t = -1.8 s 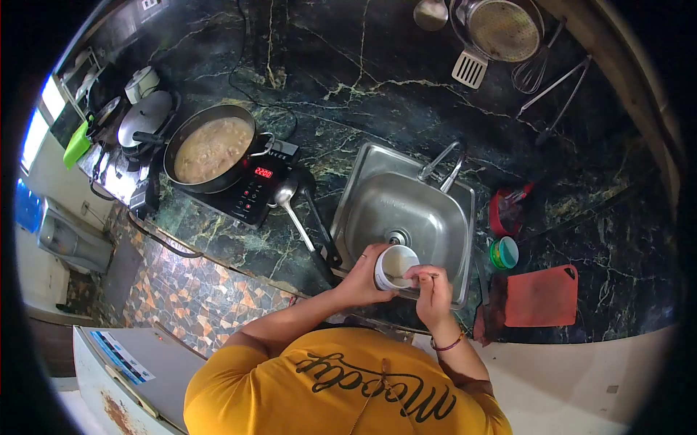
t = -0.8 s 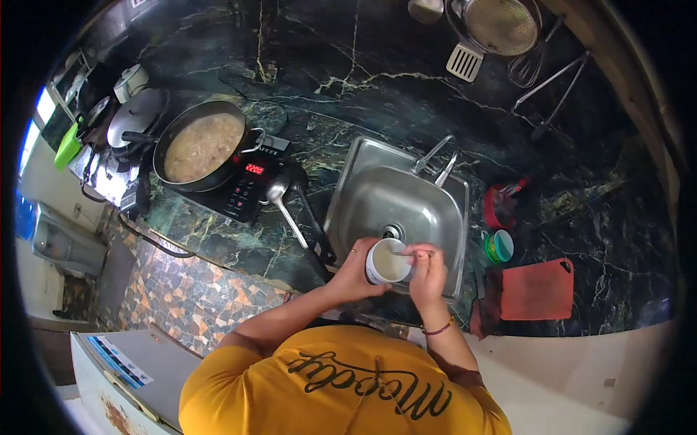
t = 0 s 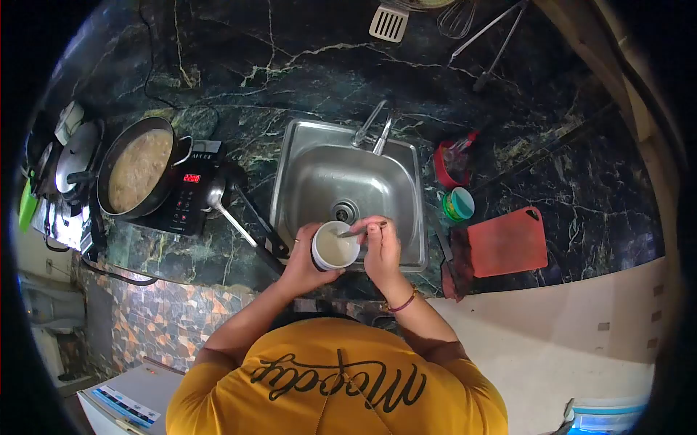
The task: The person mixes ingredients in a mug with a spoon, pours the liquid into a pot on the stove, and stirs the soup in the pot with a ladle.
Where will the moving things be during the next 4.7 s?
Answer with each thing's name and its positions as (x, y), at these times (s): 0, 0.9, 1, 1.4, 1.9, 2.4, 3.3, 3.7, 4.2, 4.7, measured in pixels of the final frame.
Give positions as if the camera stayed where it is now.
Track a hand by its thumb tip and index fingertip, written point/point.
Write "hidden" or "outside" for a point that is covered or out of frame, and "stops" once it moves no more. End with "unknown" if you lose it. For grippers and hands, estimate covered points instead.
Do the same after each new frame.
white mug: (334, 247) (342, 246) (342, 246) (340, 247) (342, 258) (339, 242) (365, 178) (362, 172) (367, 177) (355, 203)
small metal spoon: (353, 233) (353, 259) (359, 246) (365, 246) (351, 247) (387, 227) (386, 166) (381, 159) (389, 165) (380, 181)
left hand: (339, 271)/(323, 226) (346, 271)/(331, 225) (347, 272)/(333, 224) (344, 275)/(330, 225) (341, 285)/(338, 233) (343, 266)/(331, 220) (369, 197)/(359, 163) (367, 190)/(355, 157) (370, 196)/(360, 160) (361, 224)/(347, 187)
right hand: (370, 225)/(363, 222) (374, 249)/(371, 243) (371, 244)/(366, 239) (381, 239)/(380, 232) (360, 255)/(356, 253) (422, 213)/(412, 210) (381, 134)/(385, 129) (374, 159)/(373, 146) (379, 135)/(382, 134) (387, 184)/(384, 177)

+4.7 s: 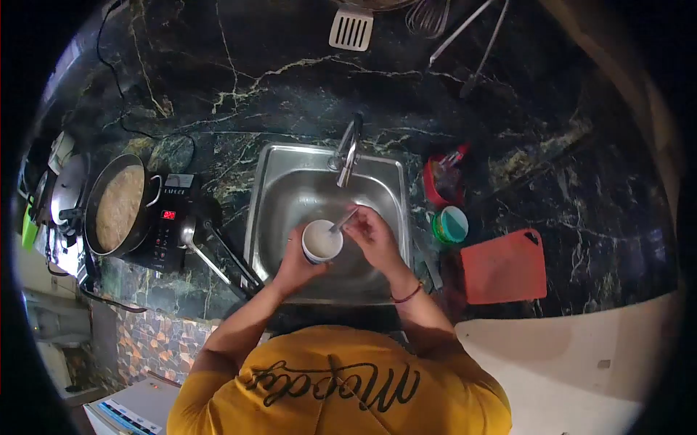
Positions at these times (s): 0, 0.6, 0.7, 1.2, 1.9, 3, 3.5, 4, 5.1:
white mug: (321, 241) (294, 272) (290, 275) (283, 286) (285, 291) (291, 287) stops
small metal spoon: (343, 221) (292, 274) (295, 277) (289, 276) (287, 282) (330, 264) (292, 302) (286, 288) (300, 281)
left hand: (329, 264)/(311, 225) (305, 297)/(283, 254) (299, 300)/(278, 256) (292, 310)/(270, 265) (293, 317)/(272, 271) (295, 312)/(276, 265) stops
right hand: (350, 224)/(348, 215) (301, 266)/(299, 260) (303, 262)/(301, 256) (297, 264)/(297, 256) (297, 275)/(294, 266) (386, 239)/(381, 231) (344, 295)/(339, 279) (300, 276)/(294, 271) (314, 265)/(307, 260)

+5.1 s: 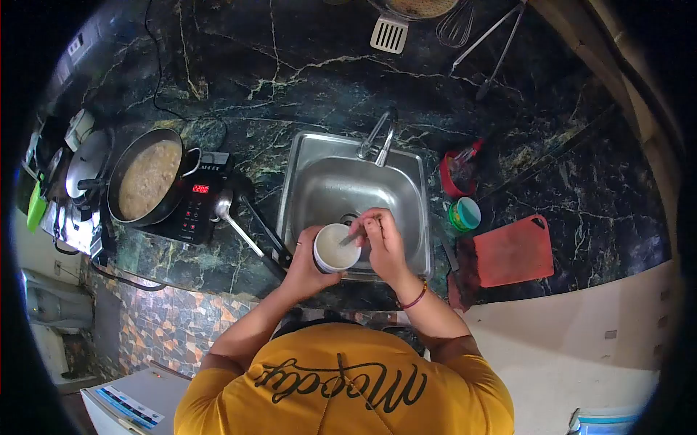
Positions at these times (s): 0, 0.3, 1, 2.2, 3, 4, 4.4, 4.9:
white mug: (337, 248) (330, 248) (332, 251) (110, 174) (112, 161) (124, 164) (214, 164) (293, 210)
small metal spoon: (353, 236) (372, 231) (364, 244) hidden (383, 212) (344, 195) (338, 209) (359, 236)
left hand: (341, 274)/(324, 229) (336, 272)/(321, 229) (337, 277)/(323, 232) (116, 194)/(100, 164) (113, 167)/(122, 153) (143, 171)/(103, 152) (223, 191)/(193, 140) (295, 234)/(287, 187)
right hand: (367, 220)/(360, 217) (402, 211)/(395, 210) (405, 258)/(406, 252) (382, 237)/(389, 236) (376, 214)/(383, 206) (340, 198)/(339, 189) (344, 206)/(340, 201) (376, 228)/(372, 223)

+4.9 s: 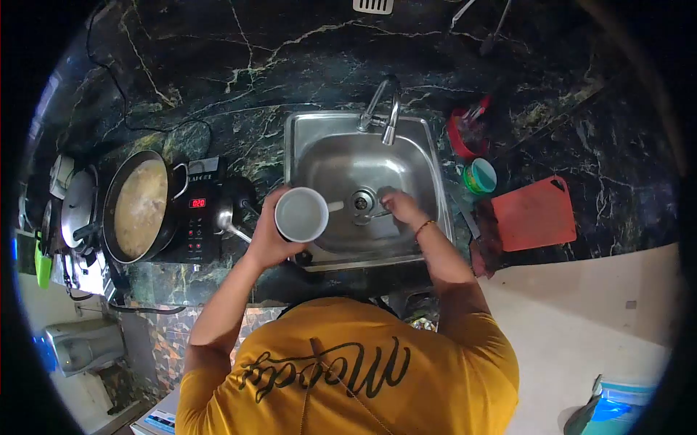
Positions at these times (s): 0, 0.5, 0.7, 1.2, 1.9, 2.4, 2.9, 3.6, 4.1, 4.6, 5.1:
white mug: (301, 215) (209, 246) (184, 268) (177, 280) (169, 297) (130, 305) (102, 314) (70, 315) (68, 330) (75, 308) (72, 305)
small metal spoon: (374, 215) (322, 197) (272, 179) (231, 228) (190, 289) (135, 237) (130, 205) (122, 206) (119, 210) (65, 289) (92, 286)
left hand: (308, 241)/(289, 191) (235, 272)/(211, 217) (209, 289)/(190, 233) (211, 301)/(197, 243) (206, 309)/(180, 255) (165, 312)/(133, 286) (138, 320)/(109, 303) (113, 310)/(78, 304) (111, 316)/(77, 317) (117, 301)/(81, 287) (117, 296)/(84, 279)
right hand: (390, 204)/(385, 200) (368, 199)/(364, 195) (335, 160)/(303, 154) (219, 291)/(207, 279) (225, 272)/(224, 267) (145, 212)/(150, 215) (136, 198)/(139, 194) (121, 190)/(122, 189) (120, 201)/(121, 201) (71, 287)/(68, 284) (101, 283)/(101, 277)

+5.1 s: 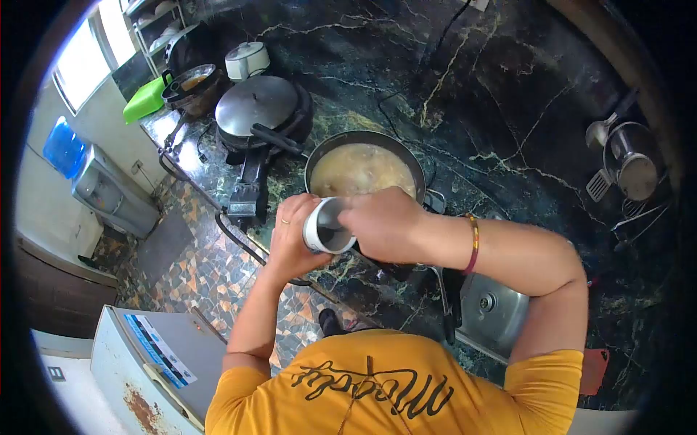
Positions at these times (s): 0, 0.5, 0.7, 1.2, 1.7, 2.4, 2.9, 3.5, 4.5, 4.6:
white mug: (328, 226) (283, 224) (269, 237) (307, 263) (444, 281) (506, 338) (513, 303) stops
small metal spoon: (329, 221) (373, 181) (387, 186) (408, 184) (510, 285) (506, 339) hidden hidden hidden hidden
black plastic ladle: (458, 289) (458, 289) (458, 289) (458, 289) (458, 289) (458, 289) (458, 289) (458, 289) (408, 171) (408, 177)
left hand: (330, 249)/(322, 203) (292, 243)/(263, 210) (288, 254)/(250, 222) (328, 282)/(289, 235) (437, 299)/(450, 260) (497, 352)/(516, 323) (446, 313)/(441, 310) (440, 304)/(433, 305) (281, 228)/(277, 222) (284, 230)/(279, 223)
right hand: (361, 235)/(360, 227) (401, 184)/(398, 182) (405, 193)/(409, 190) (429, 195)/(424, 187) (537, 295)/(534, 288) (510, 334)/(507, 332) (515, 300)/(516, 301) (451, 304)/(462, 285) (426, 185)/(428, 183) (424, 185)/(426, 187)

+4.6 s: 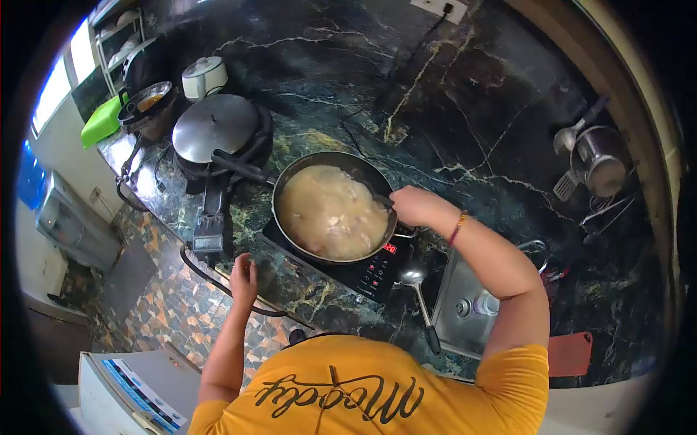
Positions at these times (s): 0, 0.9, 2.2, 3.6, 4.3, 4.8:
black plastic ladle: (381, 200) (360, 153) (374, 237) (348, 208) (377, 190) (366, 190)
left hand: (254, 263)/(249, 256) (252, 250)/(247, 242) stops
right hand: (398, 207)/(400, 208) (389, 162)/(384, 160) (438, 248)/(409, 234) (391, 216)/(373, 208) (391, 196)/(386, 196) (413, 196)/(393, 187)

